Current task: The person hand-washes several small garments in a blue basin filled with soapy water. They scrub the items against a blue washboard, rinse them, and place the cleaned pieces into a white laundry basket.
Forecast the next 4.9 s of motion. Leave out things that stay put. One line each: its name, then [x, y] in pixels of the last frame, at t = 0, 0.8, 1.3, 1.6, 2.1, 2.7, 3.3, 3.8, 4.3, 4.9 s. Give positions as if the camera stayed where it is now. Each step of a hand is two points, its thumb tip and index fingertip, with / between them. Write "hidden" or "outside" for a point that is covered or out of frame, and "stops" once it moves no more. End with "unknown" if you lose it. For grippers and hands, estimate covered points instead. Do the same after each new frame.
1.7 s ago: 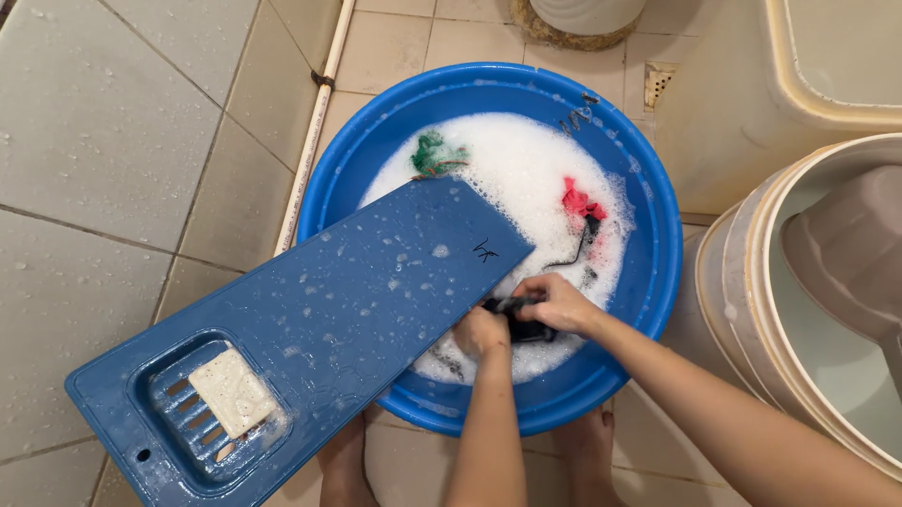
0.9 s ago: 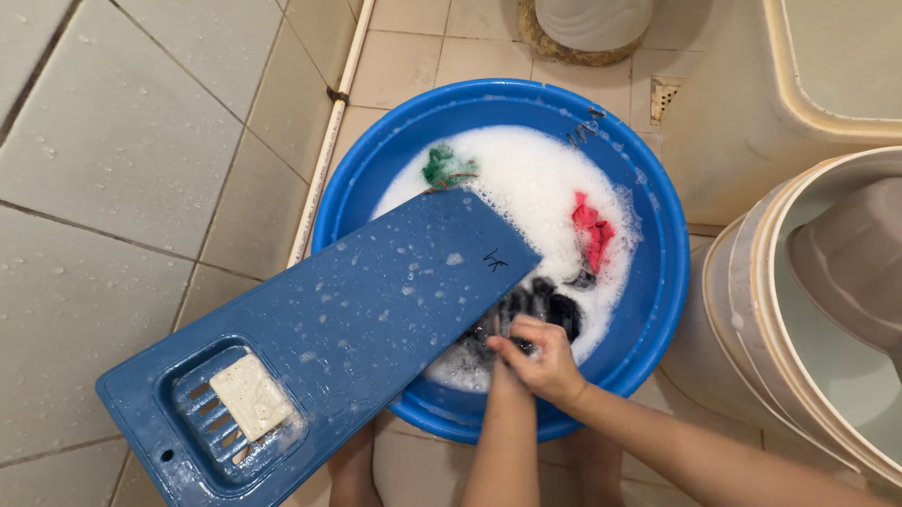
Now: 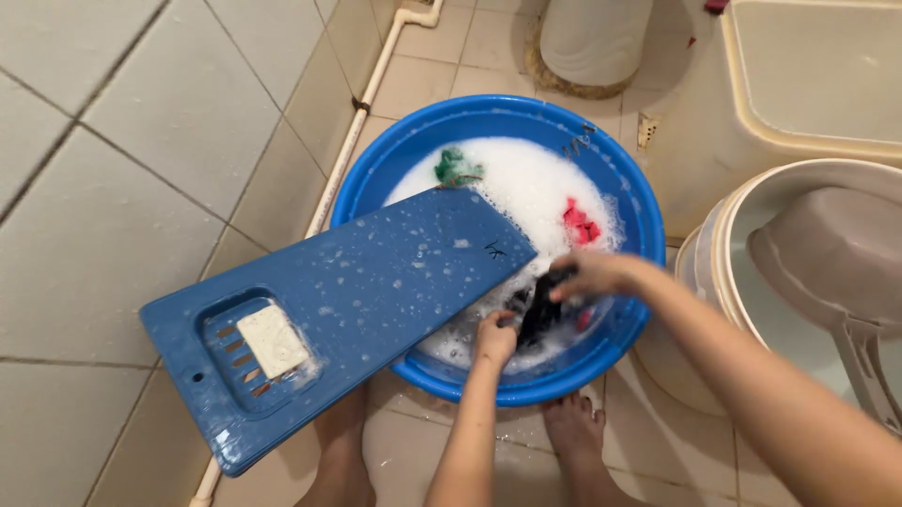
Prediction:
blue washboard with soap bar: [338, 303] [338, 303] [338, 303] [338, 303] [338, 303] [338, 303] [338, 303] [338, 303] [338, 303] [356, 300]
small black garment: [538, 307] [531, 315] [548, 260] [578, 222] [559, 255] [524, 301] [532, 311] [523, 305] stops
left hand: [511, 321]/[507, 310] [502, 316]/[491, 308] [471, 328]/[454, 314] [513, 327]/[513, 321] [510, 326]/[504, 326] [486, 281]/[499, 273] [507, 304]/[525, 297] [499, 304]/[501, 311] [502, 291]/[517, 291] [461, 301]/[460, 294]
right hand: [554, 301]/[550, 284] [541, 260]/[554, 254] [581, 205]/[574, 207] [584, 193]/[580, 183] [574, 256]/[560, 255] [537, 306]/[538, 310] [492, 332]/[500, 328] [532, 303]/[539, 293] [492, 314]/[511, 319] [541, 281]/[550, 276]

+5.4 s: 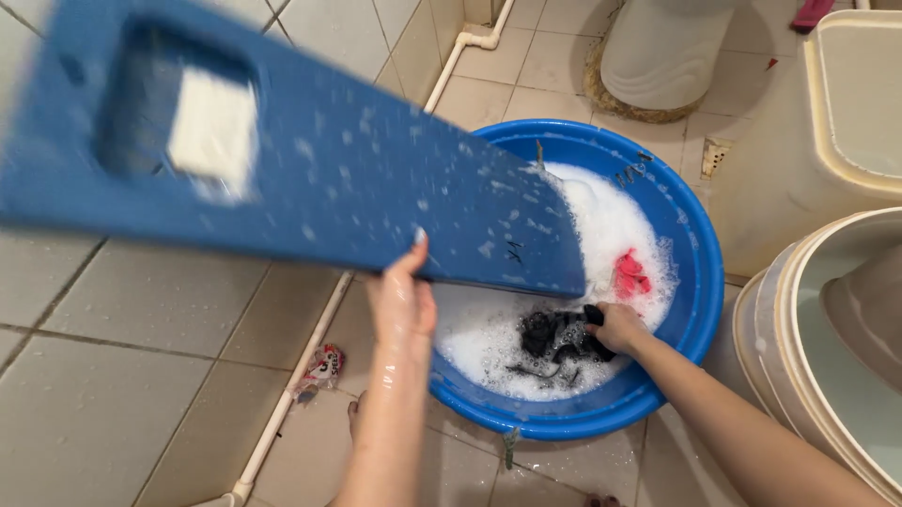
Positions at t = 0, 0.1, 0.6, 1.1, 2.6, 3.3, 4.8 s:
blue washboard with soap bar: [317, 176] [303, 116] [49, 14] [179, 155] [222, 166] stops
small black garment: [561, 335] [561, 337] [563, 341] [567, 335] [498, 244] [500, 244] [532, 242]
left hand: [423, 238]/[398, 221] [384, 193]/[362, 172] [72, 119]/[58, 83] [210, 240]/[197, 221] [472, 278]/[464, 264] [490, 262]/[483, 252] [515, 268]/[504, 235]
right hand: [590, 329]/[596, 317] [589, 330]/[594, 317] [585, 335]/[594, 323] [581, 330]/[593, 316] [517, 227]/[518, 211] [495, 216]/[502, 221] [542, 220]/[533, 226]

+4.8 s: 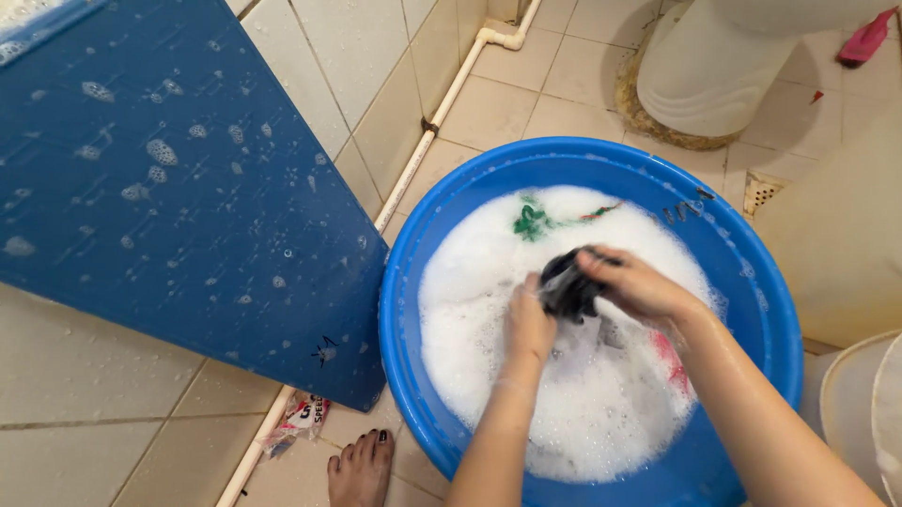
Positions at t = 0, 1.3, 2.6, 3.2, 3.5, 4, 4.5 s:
small black garment: hidden hidden hidden hidden [600, 309] [621, 311] [546, 387]
small pale pinkish-grey garment: hidden hidden hidden hidden [547, 363] [544, 269] hidden

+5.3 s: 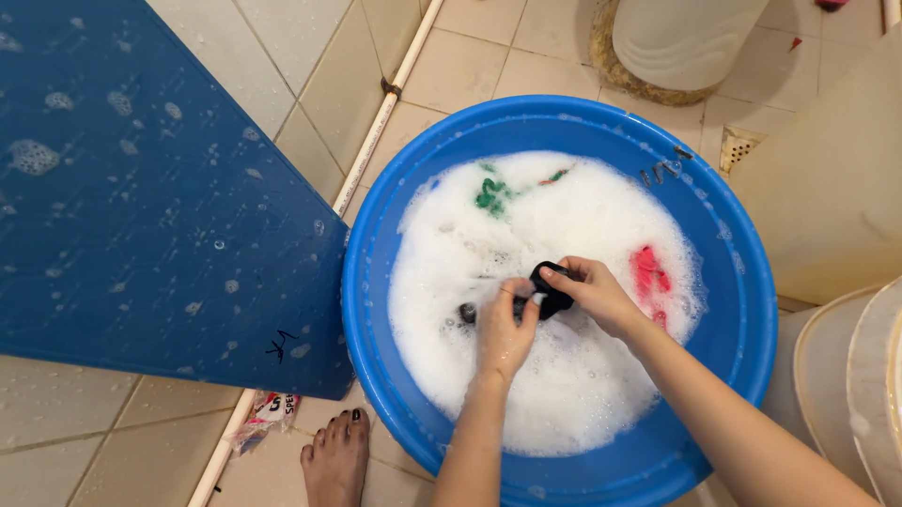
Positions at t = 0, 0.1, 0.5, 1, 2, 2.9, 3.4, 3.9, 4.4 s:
small black garment: [547, 290] [549, 288] [581, 278] [594, 283] [528, 338] [538, 338] [528, 316] [516, 327] [511, 300]
left hand: [522, 305]/[514, 287] [540, 298]/[532, 282] [574, 315]/[565, 302] [571, 322]/[561, 317] [525, 277]/[537, 281] [528, 277]/[541, 298] [490, 286]/[508, 289] [486, 296]/[512, 296] [500, 248]/[520, 259]
right hand: [544, 271]/[551, 284] [545, 266]/[552, 277] [581, 236]/[587, 250] [609, 232]/[633, 227] [515, 237]/[537, 263] [539, 246]/[558, 271] [475, 319]/[493, 320] [479, 351]/[494, 352] [529, 259]/[532, 283]

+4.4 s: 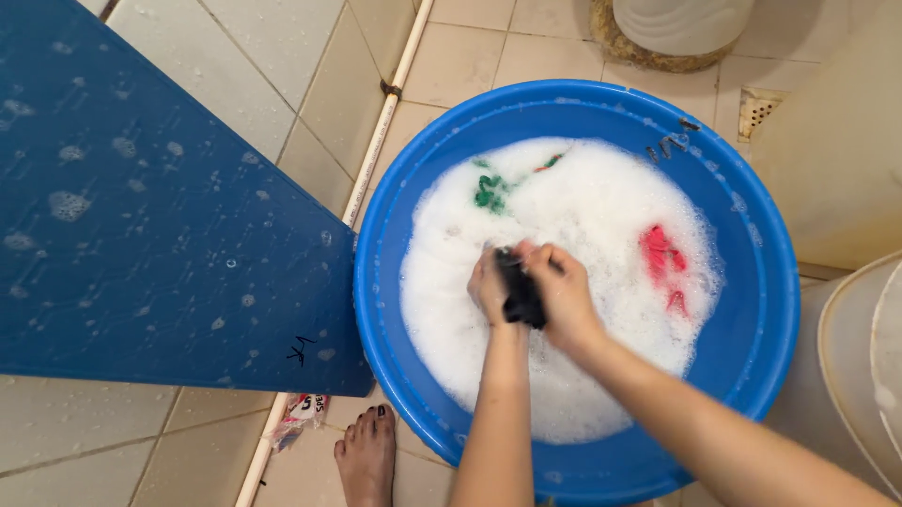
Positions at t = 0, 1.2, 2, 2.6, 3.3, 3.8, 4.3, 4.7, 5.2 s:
small black garment: [519, 289] outside outside hidden hidden hidden hidden hidden hidden
small black garment: hidden [557, 292] [557, 292] [557, 292] [557, 292] [541, 250] [521, 244] [537, 269] [520, 285]

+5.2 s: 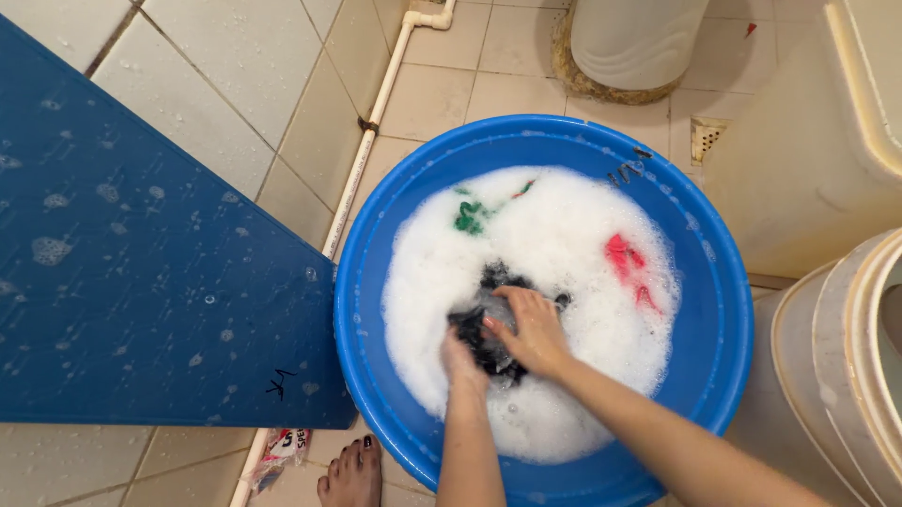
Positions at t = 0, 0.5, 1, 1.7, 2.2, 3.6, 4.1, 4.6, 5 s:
small black garment: [489, 335] [481, 329] [498, 304] [519, 290] [536, 281] [547, 307] [531, 326] [542, 336] [532, 345]
left hand: [459, 322]/[475, 315] [433, 334]/[449, 328] [429, 318]/[431, 307] [484, 296]/[490, 289] [439, 314]/[430, 299] [476, 309]/[502, 306] [501, 298]/[521, 310] [497, 286]/[509, 292] [507, 288]/[523, 308]
right hand: [490, 331]/[499, 307] [498, 359]/[510, 335] [574, 286]/[564, 275] [553, 267]/[534, 264] [602, 240]/[603, 237] [475, 322]/[480, 326] [511, 266]/[535, 286] [489, 291]/[502, 301] [471, 290]/[505, 312]

